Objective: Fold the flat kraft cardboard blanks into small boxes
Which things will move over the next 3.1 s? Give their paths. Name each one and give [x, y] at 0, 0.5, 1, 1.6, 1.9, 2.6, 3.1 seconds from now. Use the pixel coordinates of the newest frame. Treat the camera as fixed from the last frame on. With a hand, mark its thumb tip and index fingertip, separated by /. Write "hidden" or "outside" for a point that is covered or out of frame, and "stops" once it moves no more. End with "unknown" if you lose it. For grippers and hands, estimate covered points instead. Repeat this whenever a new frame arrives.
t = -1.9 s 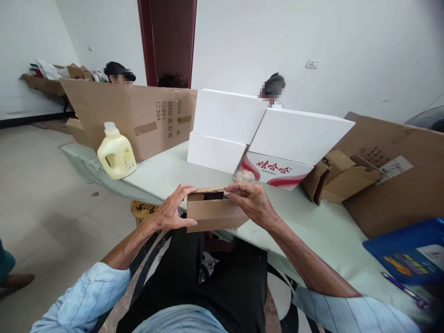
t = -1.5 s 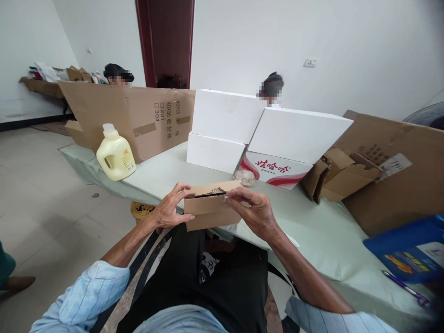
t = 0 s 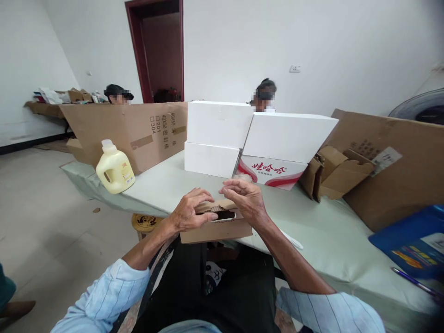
small kraft cardboard box: [216, 225] [216, 227] [200, 206] [207, 200] stops
strip of clear tape: [222, 194] [261, 181] [263, 184] [256, 179] [255, 178] hidden hidden
left hand: [218, 215]/[217, 206] [217, 227]/[225, 207] [204, 193]/[214, 179] unknown
right hand: [221, 188]/[223, 185] [263, 173]/[266, 171] [264, 183]/[266, 183] [257, 178]/[259, 177] [256, 176]/[257, 176] [255, 176]/[255, 177] [252, 177]/[250, 178]

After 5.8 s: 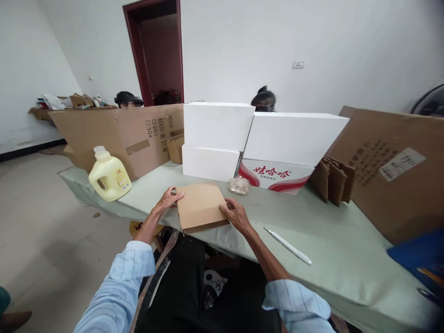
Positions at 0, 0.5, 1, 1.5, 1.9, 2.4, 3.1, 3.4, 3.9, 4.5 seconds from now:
small kraft cardboard box: [201, 206] [209, 223] [206, 236] [205, 240] [212, 233] [218, 235] [220, 230] [225, 225] [227, 210] [226, 219]
left hand: [187, 192]/[179, 188] [183, 227]/[185, 210] [174, 249]/[180, 243] [161, 255]/[195, 233] [175, 247]/[186, 207] [188, 229]/[178, 199] [205, 206]/[184, 182] [198, 210]/[187, 194] [191, 207]/[187, 202] [194, 212]/[192, 205]
right hand: [221, 205]/[221, 201] [230, 237]/[239, 222] [234, 250]/[237, 238] [238, 267]/[220, 249] [235, 252]/[241, 230] [243, 235]/[258, 218] [248, 224]/[251, 219] [259, 222]/[260, 218] [250, 234]/[250, 228] [254, 255]/[256, 262]

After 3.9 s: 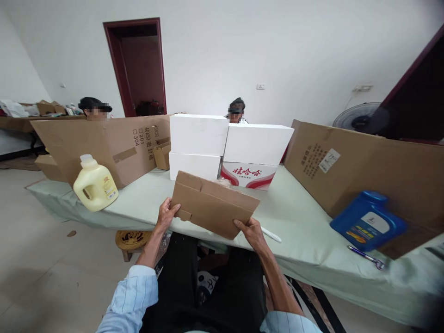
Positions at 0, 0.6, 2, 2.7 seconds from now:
small kraft cardboard box: [214, 204] [214, 214] [295, 178] [284, 175]
left hand: [182, 205]/[178, 203] [184, 211]/[182, 205] [185, 216]/[184, 215] [186, 216]/[185, 216]
right hand: [233, 220]/[233, 217] [237, 239]/[240, 245] [295, 203]/[293, 204] [283, 195]/[285, 195]

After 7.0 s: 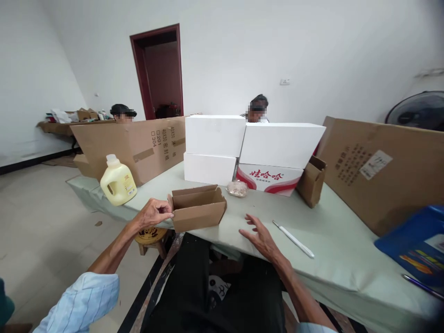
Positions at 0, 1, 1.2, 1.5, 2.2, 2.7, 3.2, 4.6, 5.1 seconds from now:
small kraft cardboard box: [198, 208] [200, 209] [204, 213] [209, 220] [214, 227] [217, 229] [214, 220] [211, 216] [210, 217]
white craft knife: [294, 240] [294, 240] [294, 240] [294, 240] [294, 240] [294, 240] [282, 230] [239, 216] [238, 215]
left hand: [172, 215]/[167, 218] [182, 225]/[180, 200] [184, 230]/[181, 206] [186, 238]/[183, 213] [186, 250]/[188, 213] [191, 250]/[190, 204] [188, 239]/[186, 199] [191, 237]/[185, 212] [192, 237]/[186, 212]
right hand: [241, 229]/[244, 215] [215, 229]/[217, 207] [217, 231]/[220, 209] [222, 241]/[225, 214] [240, 236]/[233, 228] [245, 222]/[243, 234] [265, 225]/[268, 226] [235, 216]/[238, 224] [235, 213]/[237, 218]

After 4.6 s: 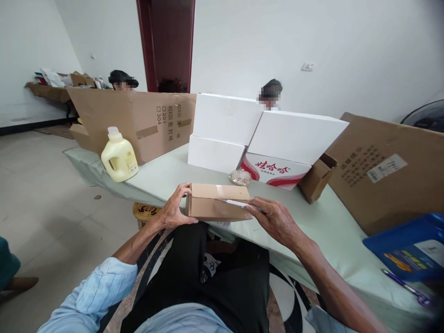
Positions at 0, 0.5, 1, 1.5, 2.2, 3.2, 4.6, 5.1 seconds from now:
small kraft cardboard box: [219, 203] [218, 203] [218, 203] [218, 202] [219, 204] [213, 214] [213, 218] [211, 218]
white craft knife: [243, 204] [242, 204] [243, 201] [245, 200] [273, 219] [295, 234] stops
strip of clear tape: [220, 192] [220, 192] [220, 192] [220, 192] [220, 192] [220, 192] [231, 211] [219, 197]
left hand: [197, 220]/[192, 196] [197, 221]/[193, 195] [196, 220]/[193, 196] [195, 220]/[191, 196] [193, 220]/[193, 196] [189, 224]/[192, 204] [217, 207]/[212, 210] [212, 189]/[206, 193]
right hand: [246, 205]/[246, 213] [246, 202]/[245, 207] [244, 199]/[252, 206] [250, 198]/[261, 207] [276, 222]/[277, 226] [233, 221]/[233, 211] [231, 210]/[225, 211] [230, 210]/[225, 211]

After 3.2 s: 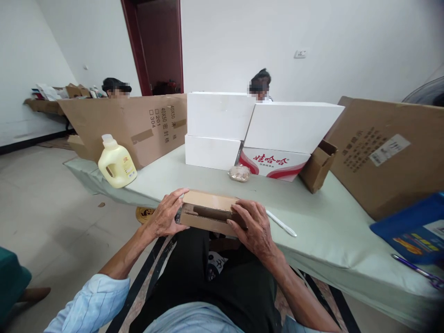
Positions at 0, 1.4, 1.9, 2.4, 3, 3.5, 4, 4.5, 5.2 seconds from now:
small kraft cardboard box: [210, 212] [210, 216] [208, 216] [216, 201] [218, 196] stops
strip of clear tape: [214, 201] [221, 208] [210, 194] [216, 192] [223, 186] [225, 195] [225, 193] [224, 190] [232, 192]
left hand: [188, 224]/[189, 203] [213, 204]/[209, 208] [206, 187]/[201, 191] [203, 182]/[200, 189] [216, 181]/[214, 187] [218, 200]/[216, 203] [218, 203]/[218, 200] [215, 188]/[218, 192] [219, 189]/[217, 195]
right hand: [231, 218]/[229, 208] [228, 207]/[222, 208] [226, 207]/[222, 208] [224, 184]/[220, 185] [223, 178]/[218, 178] [222, 177]/[219, 178] [222, 177]/[218, 177] [227, 180]/[223, 173] [228, 188]/[225, 190]

